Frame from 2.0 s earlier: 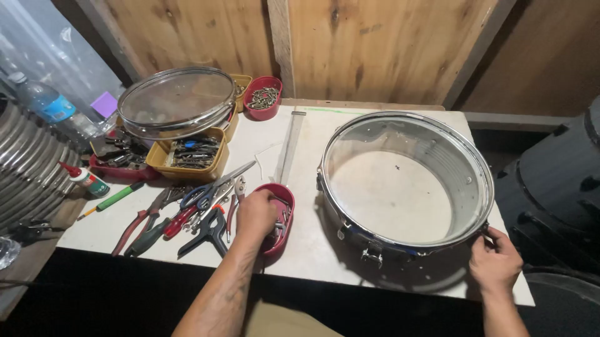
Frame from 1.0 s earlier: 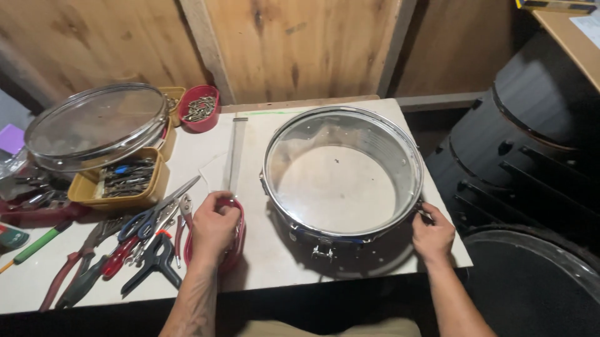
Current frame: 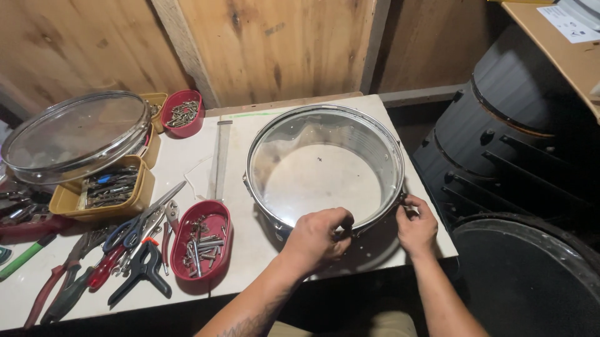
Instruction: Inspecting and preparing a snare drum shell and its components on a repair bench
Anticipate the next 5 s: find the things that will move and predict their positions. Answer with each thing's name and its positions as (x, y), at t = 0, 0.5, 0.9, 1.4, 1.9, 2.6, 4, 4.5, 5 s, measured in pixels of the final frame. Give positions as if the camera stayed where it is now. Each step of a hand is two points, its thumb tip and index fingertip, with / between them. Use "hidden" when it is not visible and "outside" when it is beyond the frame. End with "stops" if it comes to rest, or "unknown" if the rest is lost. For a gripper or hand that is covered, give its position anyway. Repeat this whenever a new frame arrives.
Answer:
metal tension rod: (339, 230) hidden hidden hidden (352, 237) (351, 236) (375, 218) (371, 219) (370, 219)
metal tension rod: (403, 197) (403, 196) (396, 169) stops
left hand: (348, 238)/(348, 228) (344, 243)/(348, 232) (341, 235)/(349, 234) (349, 236)/(346, 236) (334, 236)/(338, 222) (280, 245)/(271, 239) (271, 211)/(265, 220) (258, 207)/(259, 215) (246, 202)/(246, 197)
right hand: (401, 208)/(406, 201) (401, 207)/(402, 200) (392, 225)/(395, 224) (355, 250)/(354, 240) (349, 246)/(355, 239) (348, 242)/(354, 239) (373, 228)/(377, 223) (368, 229)/(375, 222) (368, 229)/(375, 221)

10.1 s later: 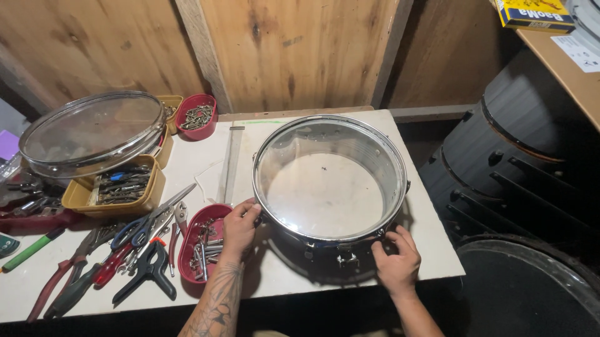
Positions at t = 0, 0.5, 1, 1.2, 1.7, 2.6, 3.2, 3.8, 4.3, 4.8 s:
left hand: (258, 206)/(259, 210) (257, 207)/(259, 211) (258, 207)/(259, 209) (258, 207)/(259, 210) (258, 207)/(259, 211) (258, 207)/(259, 211) (258, 206)/(260, 209) (267, 236)/(263, 228) (212, 228)/(215, 223) (229, 235)/(231, 238)

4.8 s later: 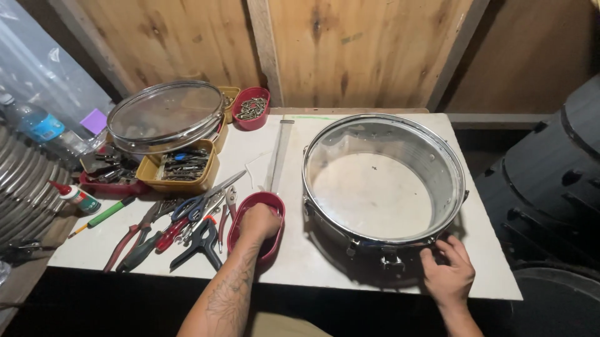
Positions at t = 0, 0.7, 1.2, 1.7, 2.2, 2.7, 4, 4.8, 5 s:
snare drum with clear head: (383, 185) (383, 185) (381, 185) (382, 186) (392, 186) (400, 187) stops
metal tension rod: (432, 242) (435, 241) (484, 223) stops
metal tension rod: hidden hidden hidden hidden hidden (403, 244) hidden (413, 254) (412, 252)
left hand: (276, 221)/(277, 224) (312, 227)/(304, 201) (309, 229)/(305, 200) (307, 233)/(308, 199) (329, 269)/(332, 231) (414, 246)/(417, 237) (412, 254)/(411, 251) (392, 235)/(395, 224) (318, 212)/(314, 206)
right hand: (427, 248)/(436, 242) (427, 250)/(434, 245) (461, 239)/(470, 222) (447, 227)/(463, 212) (496, 251)/(501, 248) (411, 263)/(415, 263) (414, 266)/(414, 274) (412, 262)/(418, 260) (408, 262)/(418, 259)

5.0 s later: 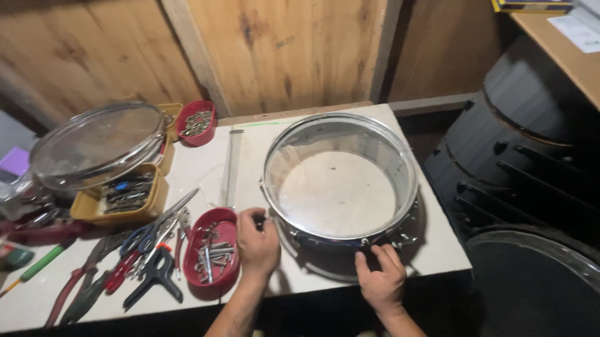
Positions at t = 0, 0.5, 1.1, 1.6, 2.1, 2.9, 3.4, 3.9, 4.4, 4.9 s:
snare drum with clear head: (340, 182) (340, 182) (325, 188) (323, 189) stops
metal tension rod: (364, 242) (368, 241) (405, 212) stops
left hand: (267, 220)/(263, 214) (270, 202)/(256, 184) (278, 256)/(272, 240) (274, 254)/(273, 245) (276, 259)/(264, 240) stops
right hand: (361, 252)/(370, 248) (358, 260)/(374, 248) (401, 225)/(407, 217) stops

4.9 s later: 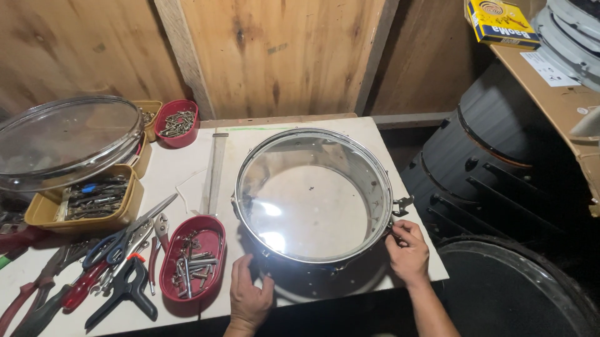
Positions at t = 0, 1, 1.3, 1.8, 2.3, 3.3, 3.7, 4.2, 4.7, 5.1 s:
left hand: (264, 274)/(252, 255) (265, 274)/(252, 257) (264, 275)/(252, 257) (264, 274)/(253, 257) (264, 275)/(253, 257) (265, 275)/(254, 257) (265, 278)/(258, 264) (172, 242)/(179, 241) (184, 234)/(187, 232) (192, 232)/(190, 226)

